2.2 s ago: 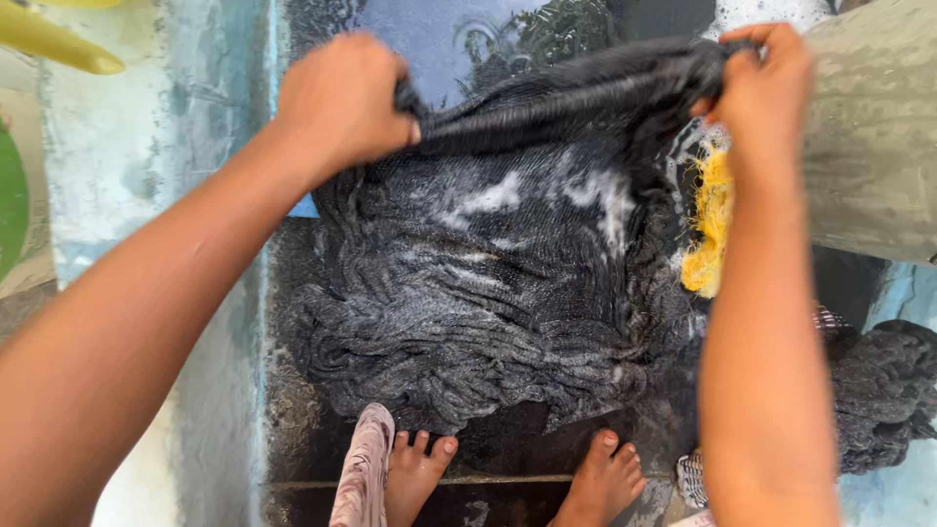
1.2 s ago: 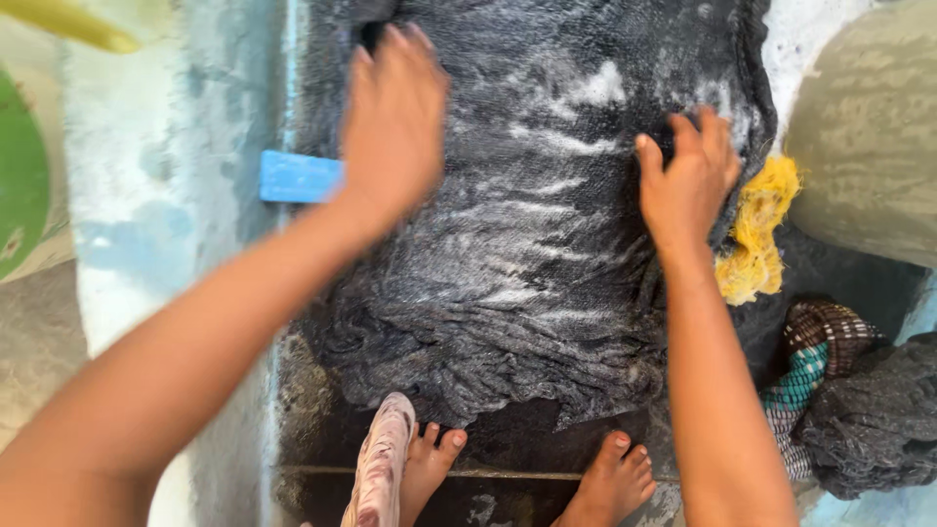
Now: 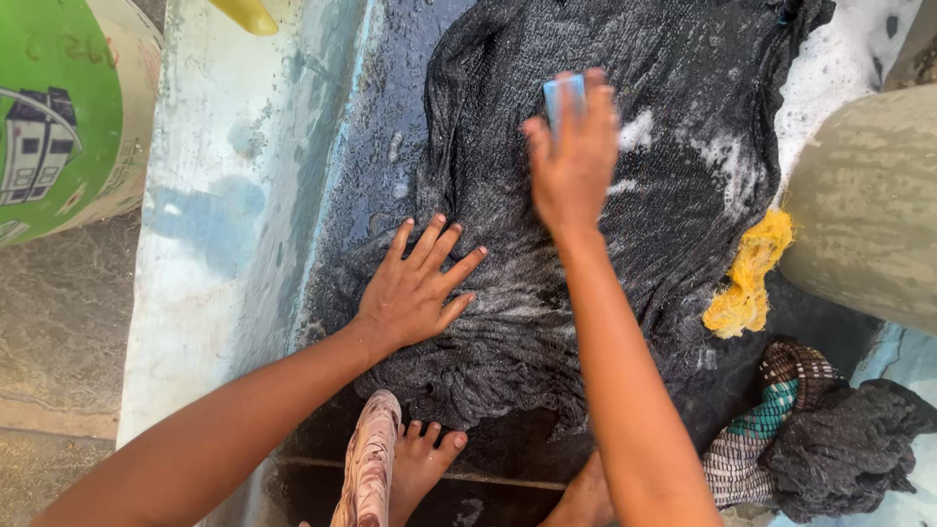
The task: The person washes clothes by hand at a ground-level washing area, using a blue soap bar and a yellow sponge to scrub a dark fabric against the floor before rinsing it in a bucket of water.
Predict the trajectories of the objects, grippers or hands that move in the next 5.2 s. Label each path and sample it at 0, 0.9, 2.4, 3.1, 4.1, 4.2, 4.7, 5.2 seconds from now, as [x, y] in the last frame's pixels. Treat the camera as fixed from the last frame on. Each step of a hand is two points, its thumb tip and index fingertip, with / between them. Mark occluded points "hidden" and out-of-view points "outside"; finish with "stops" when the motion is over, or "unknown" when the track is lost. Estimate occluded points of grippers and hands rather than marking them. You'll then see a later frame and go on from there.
dark grey wet fabric: [600, 220] [600, 220] [600, 220] [600, 220] [622, 223] [617, 228] [616, 228] [604, 240]
blue soap bar: [565, 100] [609, 80] [376, 165] [339, 167] stops
yellow scrubbing sponge: [750, 274] [750, 274] [750, 274] [750, 274] [429, 250] [441, 201] [511, 143] [664, 177]
left hand: [474, 295]/[484, 246] [470, 290]/[475, 244] [471, 289]/[473, 247] [465, 294]/[466, 252] [461, 308]/[459, 293] [460, 310]/[455, 298] [456, 322]/[448, 313] [453, 289]/[468, 257]
right hand: [536, 117]/[566, 75] [594, 113]/[641, 82] [385, 195]/[381, 138] [418, 195]/[440, 148] [483, 261]/[451, 253] [488, 199]/[464, 190] [556, 184]/[525, 162] [658, 225]/[662, 205]

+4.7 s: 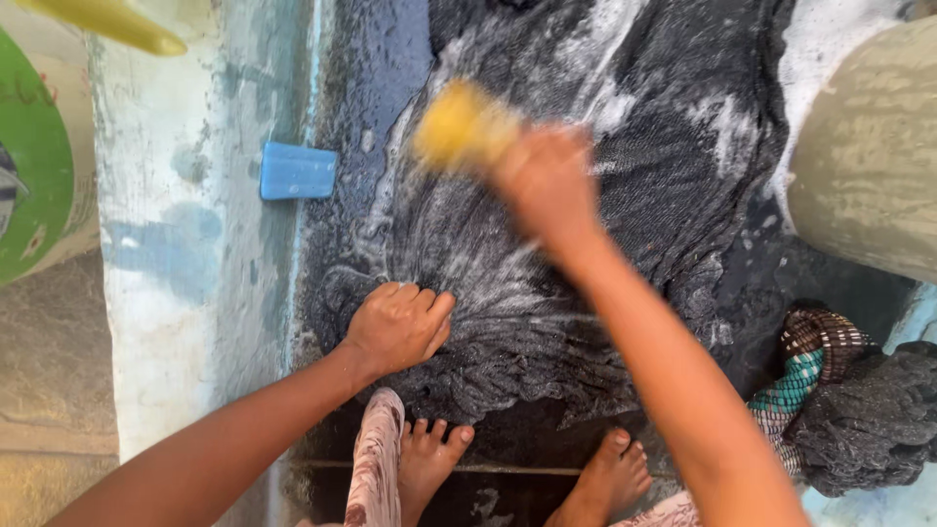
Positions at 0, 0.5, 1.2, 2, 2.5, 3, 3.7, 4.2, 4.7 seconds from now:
dark grey wet fabric: [564, 212] [555, 226] [546, 247] [532, 248] [537, 250] [535, 258] [548, 232] [561, 269] [523, 264]
yellow scrubbing sponge: [468, 132] [638, 143] [614, 116] [601, 131] [748, 217] [657, 119] [651, 109] [531, 115] [493, 83]
left hand: [444, 321]/[433, 313] [436, 288]/[446, 254] [429, 306]/[433, 278] [405, 279]/[398, 268] [378, 224]/[361, 199] [408, 156]/[400, 151] [440, 214]/[433, 162] [430, 347]/[433, 313] [434, 357]/[423, 351]
right hand: [526, 166]/[491, 148] [642, 194]/[642, 172] [591, 185]/[586, 150] [611, 186]/[604, 155] [711, 262]/[744, 226] [661, 166]/[693, 115] [646, 151]/[676, 121] [538, 185]/[525, 166] [496, 139]/[485, 102]

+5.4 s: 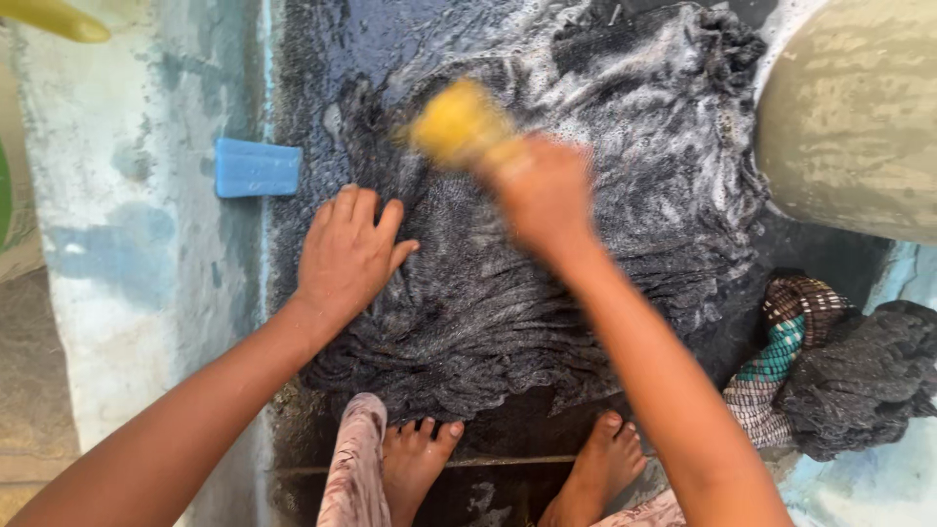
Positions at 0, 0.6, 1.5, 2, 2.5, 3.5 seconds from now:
dark grey wet fabric: [534, 249] [532, 232] [562, 245] [561, 240] [519, 264] [508, 264]
yellow scrubbing sponge: [466, 129] [552, 64] [434, 154] [425, 149] [475, 162] [527, 137]
left hand: [412, 245]/[391, 209] [377, 293]/[382, 276] [443, 260]/[429, 230] [439, 279]/[438, 236] [448, 261]/[456, 207] [469, 208]/[479, 160]
right hand: [518, 173]/[510, 155] [574, 123]/[568, 98] [496, 182]/[467, 162] [486, 189]/[462, 168] [506, 219]/[503, 193] [567, 206]/[565, 178]

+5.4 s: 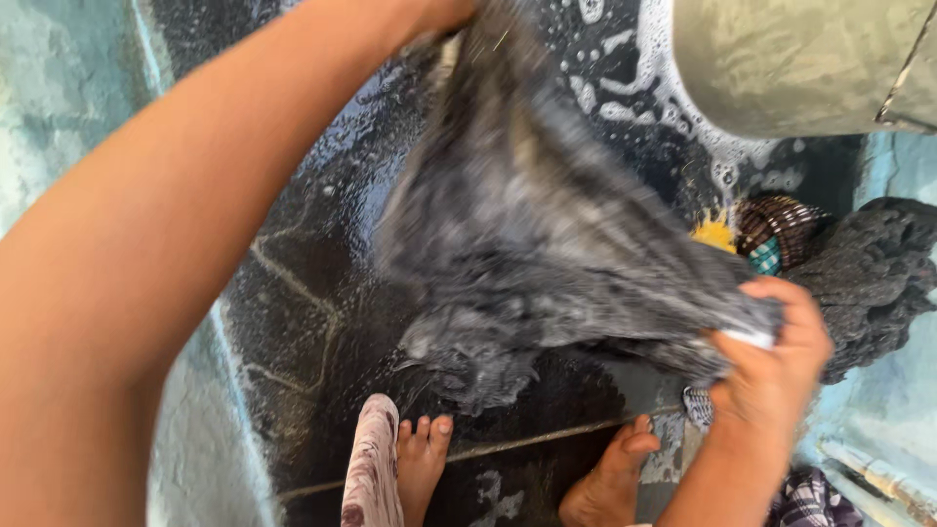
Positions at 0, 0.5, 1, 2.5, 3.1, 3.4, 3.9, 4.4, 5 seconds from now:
dark grey wet fabric: [520, 234] [514, 145] [445, 179] [493, 48] [478, 107] [480, 183] [455, 187] [495, 178] [459, 175]
right hand: [716, 330]/[751, 294] [512, 253]/[527, 201] [559, 142]/[549, 136] [443, 166]/[449, 153] [588, 188]/[584, 176] [606, 340]/[580, 330] [543, 240]/[538, 215] [675, 259]/[702, 221] [579, 200]/[589, 179]

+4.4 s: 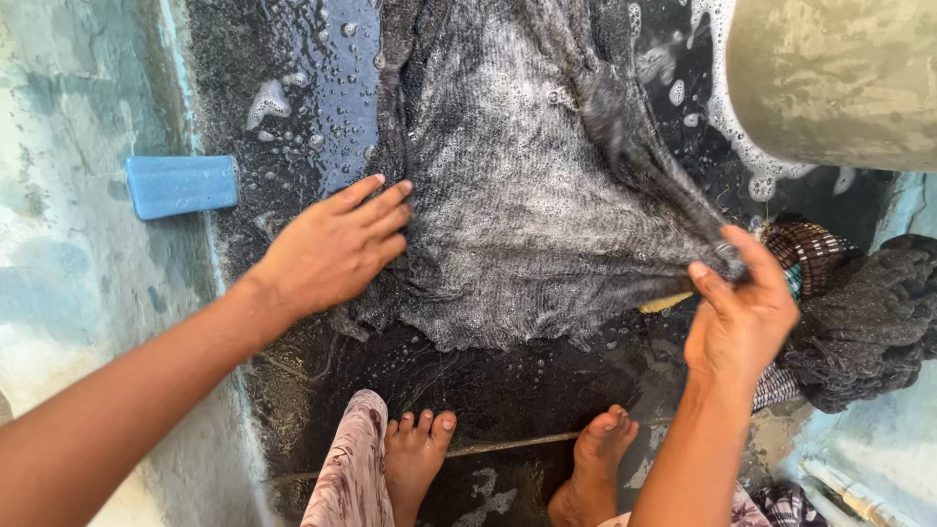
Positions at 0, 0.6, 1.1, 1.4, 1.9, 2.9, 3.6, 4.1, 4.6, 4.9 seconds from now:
dark grey wet fabric: [520, 176] [481, 167] [490, 116] [508, 113] [492, 128] [521, 139] [541, 111] [537, 112] [513, 134] [516, 142]
yellow scrubbing sponge: [666, 302] [666, 302] [666, 302] [666, 302] [666, 302] [359, 282] [336, 214] [393, 165] [518, 159] [461, 174]
left hand: [384, 253]/[405, 228] [346, 140]/[339, 123] [411, 106]/[395, 59] [366, 222]/[396, 151] [315, 291]/[353, 256] [392, 314]/[297, 232] [386, 335]/[350, 254] [382, 341]/[368, 256] [397, 300]/[412, 276] [446, 321]/[427, 287]
right hand: [695, 277]/[730, 242] [604, 204]/[617, 182] [580, 62]/[627, 10] [583, 72]/[623, 3] [598, 193]/[604, 184] [428, 301]/[416, 276] [397, 213]/[379, 207] [465, 176]/[448, 175] [560, 180]/[568, 182] [496, 240]/[498, 216]

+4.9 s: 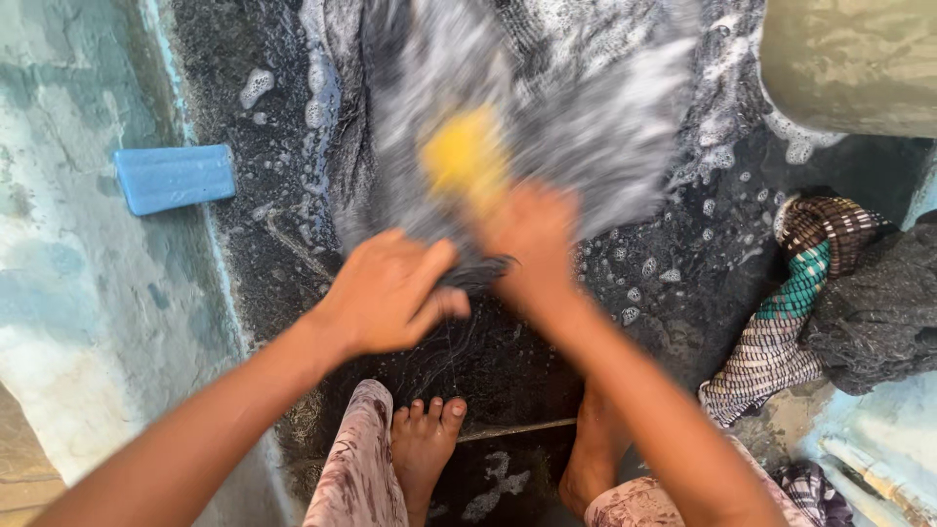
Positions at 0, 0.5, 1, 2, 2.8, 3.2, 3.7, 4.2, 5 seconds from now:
dark grey wet fabric: [527, 124] [500, 138] [475, 151] [459, 174] [527, 139] [514, 130] [506, 143] [511, 159] [464, 192]
yellow scrubbing sponge: [468, 158] [544, 142] [484, 103] [650, 132] [361, 181] [300, 224] [315, 255] [405, 205] [646, 114]
left hand: [452, 311]/[432, 276] [442, 291]/[447, 242] [427, 309]/[387, 304] [375, 304]/[384, 292] [330, 310]/[342, 278] [336, 297]/[346, 267] [343, 327]/[346, 307] [399, 288]/[397, 258] [352, 333]/[352, 319]
right hand: [504, 227]/[506, 202] [541, 208]/[544, 184] [511, 184]/[501, 165] [608, 190]/[610, 170] [430, 180]/[403, 181] [381, 213]/[345, 222] [386, 245]/[365, 233] [470, 213]/[462, 209] [620, 173]/[624, 142]

